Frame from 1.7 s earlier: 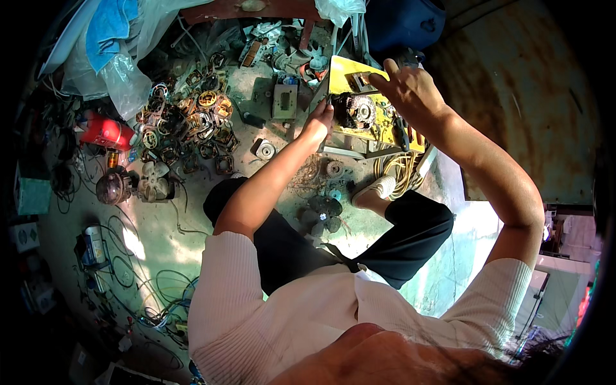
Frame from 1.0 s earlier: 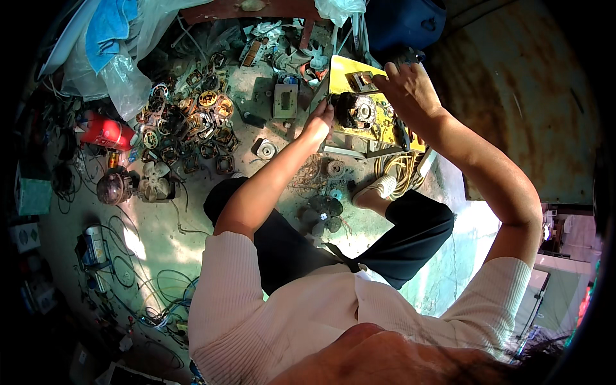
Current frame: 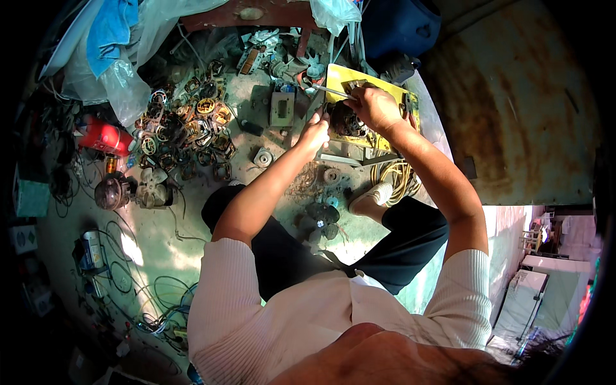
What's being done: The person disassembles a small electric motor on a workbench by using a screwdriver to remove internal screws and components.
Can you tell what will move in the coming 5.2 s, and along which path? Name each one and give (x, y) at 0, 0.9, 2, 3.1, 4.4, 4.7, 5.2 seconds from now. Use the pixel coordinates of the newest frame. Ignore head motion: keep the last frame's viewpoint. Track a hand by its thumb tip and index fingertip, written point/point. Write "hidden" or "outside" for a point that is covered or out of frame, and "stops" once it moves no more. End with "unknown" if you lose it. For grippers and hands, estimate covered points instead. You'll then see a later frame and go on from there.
small electric motor: (346, 118) (346, 118) (360, 120) (387, 126) (354, 114) (366, 120) (358, 122)
long metal screwdriver: (337, 92) (356, 84) (403, 113) (412, 115) (357, 95) (376, 100) (369, 100)
metal wrench: (324, 109) (323, 109) (349, 93) (408, 102) (318, 133) (330, 121) (330, 124)
left hand: (325, 120)/(326, 107) (328, 119)/(327, 117) (350, 101)/(348, 87) (397, 106)/(408, 89) (316, 136)/(320, 132) (329, 129)/(326, 118) (329, 131)/(325, 121)
right hand: (347, 102)/(356, 97) (362, 100)/(363, 91) (379, 120)/(372, 120) (394, 132)/(408, 122) (354, 134)/(365, 103) (365, 130)/(372, 115) (357, 134)/(366, 116)

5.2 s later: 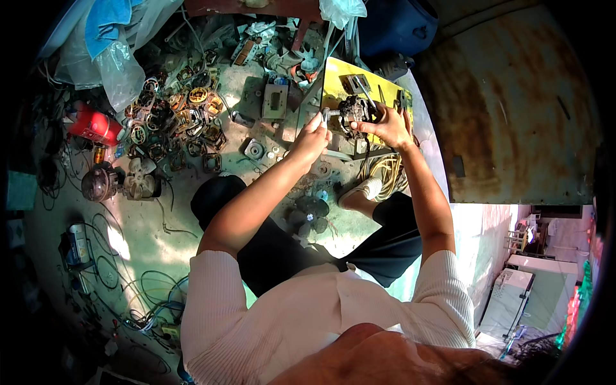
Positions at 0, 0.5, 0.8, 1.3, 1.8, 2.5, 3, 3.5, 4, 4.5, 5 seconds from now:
right hand: (354, 127)/(362, 110) (353, 126)/(364, 110) (347, 124)/(365, 105) (346, 123)/(362, 102) (350, 123)/(359, 100) (374, 109)/(376, 97) (387, 113)/(379, 104) (374, 92)/(374, 100) (378, 101)/(382, 107) (374, 107)/(370, 96) (385, 84)/(391, 96)

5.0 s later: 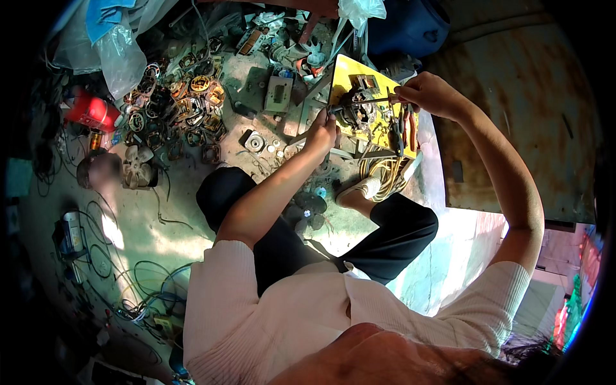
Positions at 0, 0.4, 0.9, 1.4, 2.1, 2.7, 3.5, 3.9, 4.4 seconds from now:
right hand: (397, 88)/(401, 101) (395, 95)/(397, 91) (397, 101)/(398, 98) (397, 96)/(405, 102) (402, 98)/(398, 91) (398, 95)/(401, 98) (398, 97)/(399, 90) (397, 91)/(406, 105) (392, 89)/(397, 88)

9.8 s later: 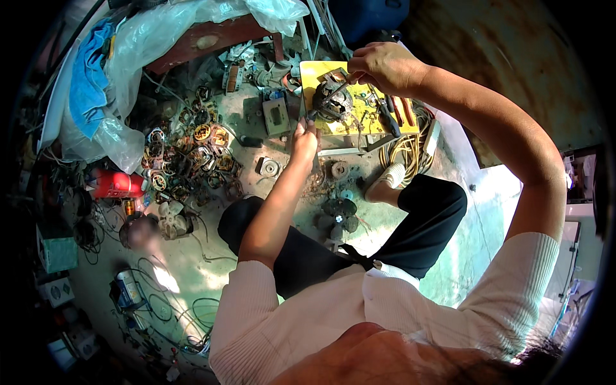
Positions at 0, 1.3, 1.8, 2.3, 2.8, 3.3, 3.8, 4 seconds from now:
right hand: (358, 78)/(356, 74) (358, 80)/(349, 70) (362, 80)/(357, 71) (358, 80)/(363, 73) (361, 82)/(369, 81) (360, 74)/(367, 74) (367, 78)/(351, 70) (358, 79)/(371, 78)

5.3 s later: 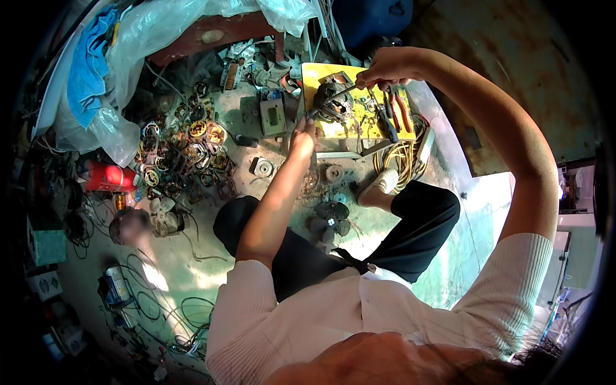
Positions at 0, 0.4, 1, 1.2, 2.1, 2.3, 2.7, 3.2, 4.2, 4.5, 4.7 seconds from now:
right hand: (355, 80)/(371, 88) (360, 80)/(355, 71) (361, 85)/(351, 71) (356, 85)/(367, 84) (360, 82)/(355, 69) (358, 78)/(364, 67) (357, 77)/(366, 68) (357, 78)/(368, 77) (364, 83)/(356, 71) (358, 83)/(364, 85) (367, 79)/(354, 74)

